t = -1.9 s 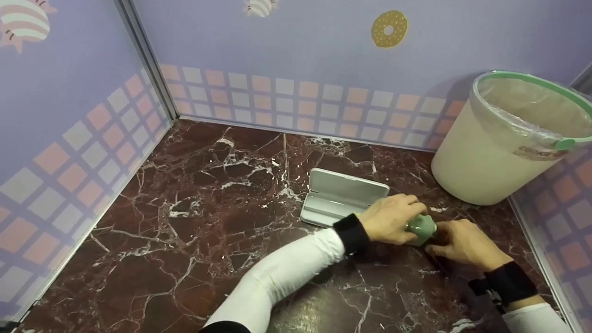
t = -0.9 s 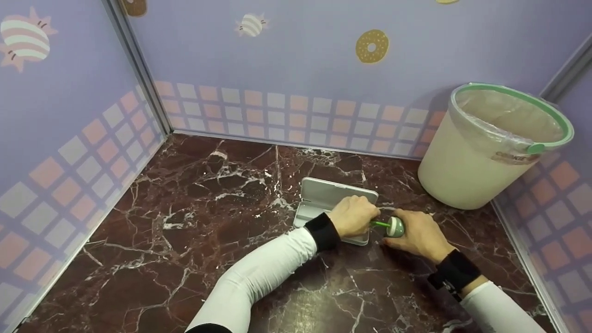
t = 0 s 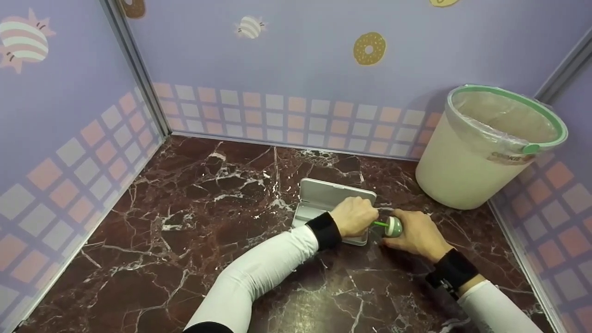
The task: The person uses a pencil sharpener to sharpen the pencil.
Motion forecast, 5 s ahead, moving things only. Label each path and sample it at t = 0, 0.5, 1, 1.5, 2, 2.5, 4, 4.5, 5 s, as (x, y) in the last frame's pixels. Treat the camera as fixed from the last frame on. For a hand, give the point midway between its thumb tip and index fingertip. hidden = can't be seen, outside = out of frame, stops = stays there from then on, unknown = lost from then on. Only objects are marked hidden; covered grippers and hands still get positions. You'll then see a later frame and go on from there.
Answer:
green pencil: (376, 223) (375, 223) (374, 222) (372, 222) (370, 222) (369, 221) (342, 211) (335, 211) (331, 209)
left hand: (362, 215) (360, 217) (358, 216) (354, 214) (354, 215) (353, 216) (320, 212) stops

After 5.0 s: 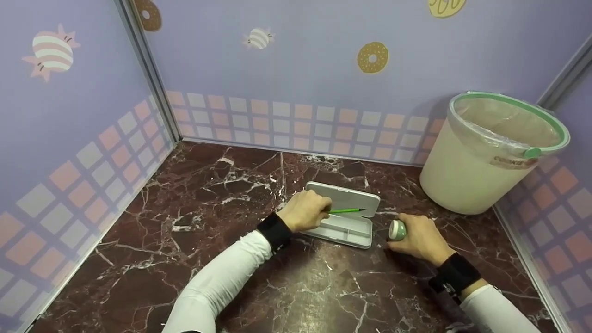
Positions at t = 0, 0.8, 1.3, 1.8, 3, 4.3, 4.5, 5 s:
green pencil sharpener: (397, 232) (397, 232) (397, 232) (397, 232) (404, 229) (379, 206) (370, 207) (362, 202)
green pencil: (336, 212) (335, 218) (334, 221) (329, 220) (294, 225) stops
left hand: (325, 211) (324, 212) (319, 208) (320, 207) (341, 208) (373, 212) (370, 208) (358, 201)
right hand: (390, 233) (390, 233) (389, 232) (388, 233) (396, 226) (376, 205) (371, 212) (368, 212)

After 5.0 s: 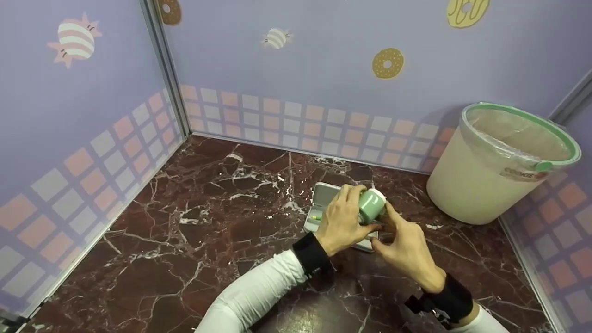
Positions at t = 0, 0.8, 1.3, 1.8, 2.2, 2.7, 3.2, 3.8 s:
green pencil sharpener: (371, 205) (370, 211) (369, 217) (369, 218) (367, 218) (357, 215) stops
clear plastic shavings drawer: hidden hidden hidden hidden hidden (382, 231) (401, 214) (443, 175)
left hand: (368, 204) (371, 211) (371, 215) (370, 216) (368, 217) (358, 214) (353, 215) (354, 218)
right hand: (377, 215) (367, 221) (366, 226) (368, 229) (368, 229) (381, 227) (401, 213) (442, 175)

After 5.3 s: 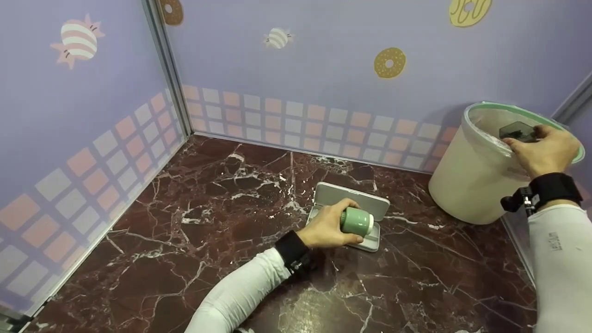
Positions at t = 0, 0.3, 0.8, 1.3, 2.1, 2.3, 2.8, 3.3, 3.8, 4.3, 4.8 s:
clear plastic shavings drawer: (518, 133) (522, 135) (520, 134) (516, 130) hidden hidden hidden hidden (514, 132) (504, 122) (458, 145)
right hand: (516, 131) (519, 130) (518, 135) (519, 133) (506, 127) (503, 131) (507, 133) (516, 133) (515, 125) (505, 120) (457, 145)

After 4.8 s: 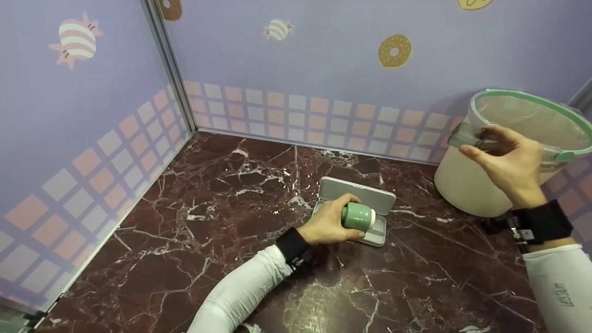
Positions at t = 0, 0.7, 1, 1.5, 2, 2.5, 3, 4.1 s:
green pencil sharpener: (358, 217) (356, 216) (355, 214) (356, 215) (362, 218) (367, 221) (373, 223) (371, 242)
clear plastic shavings drawer: (467, 136) (411, 187) (396, 210) (378, 230) (378, 234) hidden hidden hidden
left hand: (358, 217) (357, 216) (356, 214) (357, 215) (362, 218) (368, 221) (373, 223) (370, 240)
right hand: (466, 136) (410, 185) (393, 207) (379, 225) (377, 226) (368, 230) (369, 231) (366, 248)

